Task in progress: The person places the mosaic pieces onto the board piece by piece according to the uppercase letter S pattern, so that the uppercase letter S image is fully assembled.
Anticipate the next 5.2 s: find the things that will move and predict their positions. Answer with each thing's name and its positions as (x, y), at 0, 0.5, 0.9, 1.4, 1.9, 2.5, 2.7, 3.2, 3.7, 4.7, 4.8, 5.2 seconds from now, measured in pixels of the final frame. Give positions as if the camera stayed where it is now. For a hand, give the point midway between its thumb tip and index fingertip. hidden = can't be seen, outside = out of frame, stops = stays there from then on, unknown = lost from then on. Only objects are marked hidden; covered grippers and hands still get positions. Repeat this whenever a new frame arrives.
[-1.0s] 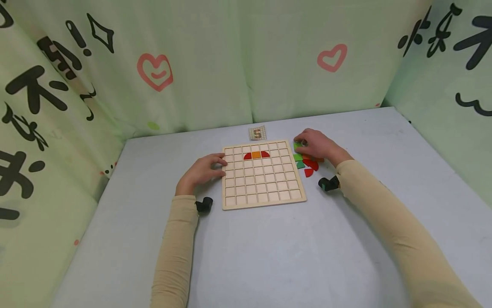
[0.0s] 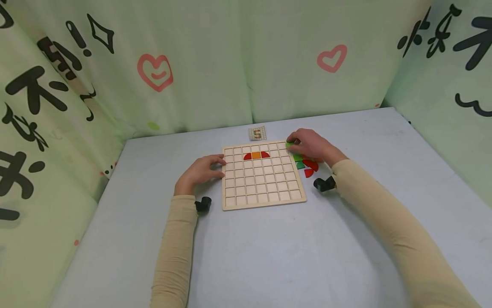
light green square tile: (289, 145) (265, 153) (251, 158) (247, 164) stops
right hand: (294, 146) (270, 153) (256, 160) (252, 164) (253, 164) (254, 162) (259, 156) (282, 144) (302, 144) (306, 166) (307, 166) (314, 161)

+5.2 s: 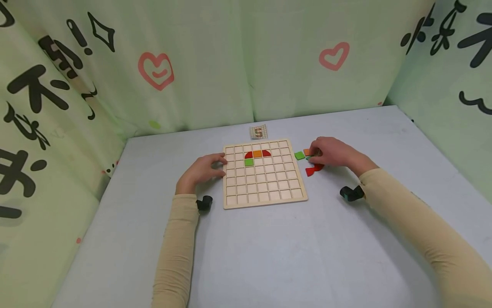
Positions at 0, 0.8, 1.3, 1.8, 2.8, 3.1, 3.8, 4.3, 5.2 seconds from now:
dark green quarter-circle tile: (304, 164) (306, 163) (308, 163) (309, 163) (252, 167) (249, 169) (249, 170) (249, 170) hidden
right hand: (315, 160) (314, 163) (313, 165) (314, 164) (260, 169) (256, 170) stops

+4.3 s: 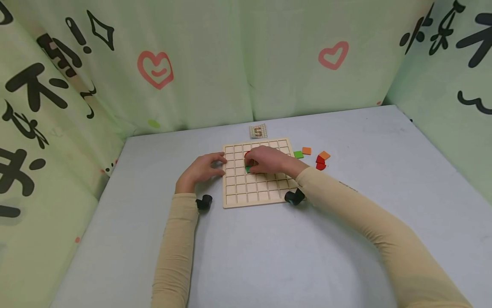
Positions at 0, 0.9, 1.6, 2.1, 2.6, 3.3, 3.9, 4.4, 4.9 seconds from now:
right hand: (255, 169) (254, 166) (253, 171) (255, 169) (256, 169) (264, 162) (300, 147) (315, 150) (313, 152)

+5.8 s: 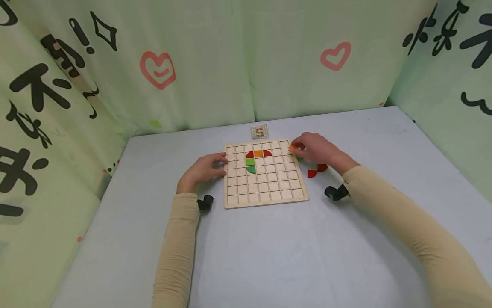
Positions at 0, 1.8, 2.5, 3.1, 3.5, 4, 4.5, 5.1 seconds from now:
orange square tile: (293, 149) (261, 169) stops
right hand: (298, 150) (268, 164) (307, 155) (323, 150) (328, 147) (327, 152) (328, 156) (328, 158)

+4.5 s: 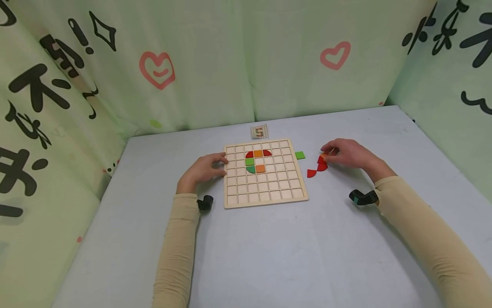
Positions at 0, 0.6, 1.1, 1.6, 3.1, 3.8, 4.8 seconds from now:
red quarter-circle tile: (311, 173) (311, 173) (311, 173) (311, 173) (309, 169) (301, 163) (271, 166)
right hand: (328, 156) (328, 157) (328, 158) (328, 159) (314, 171) (305, 166) (276, 167)

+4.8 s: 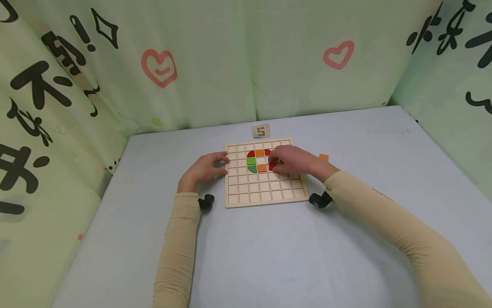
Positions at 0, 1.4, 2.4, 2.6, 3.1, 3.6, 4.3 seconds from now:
right hand: (277, 167) (288, 162) (310, 157) (308, 158) (309, 159) (309, 158) (299, 157)

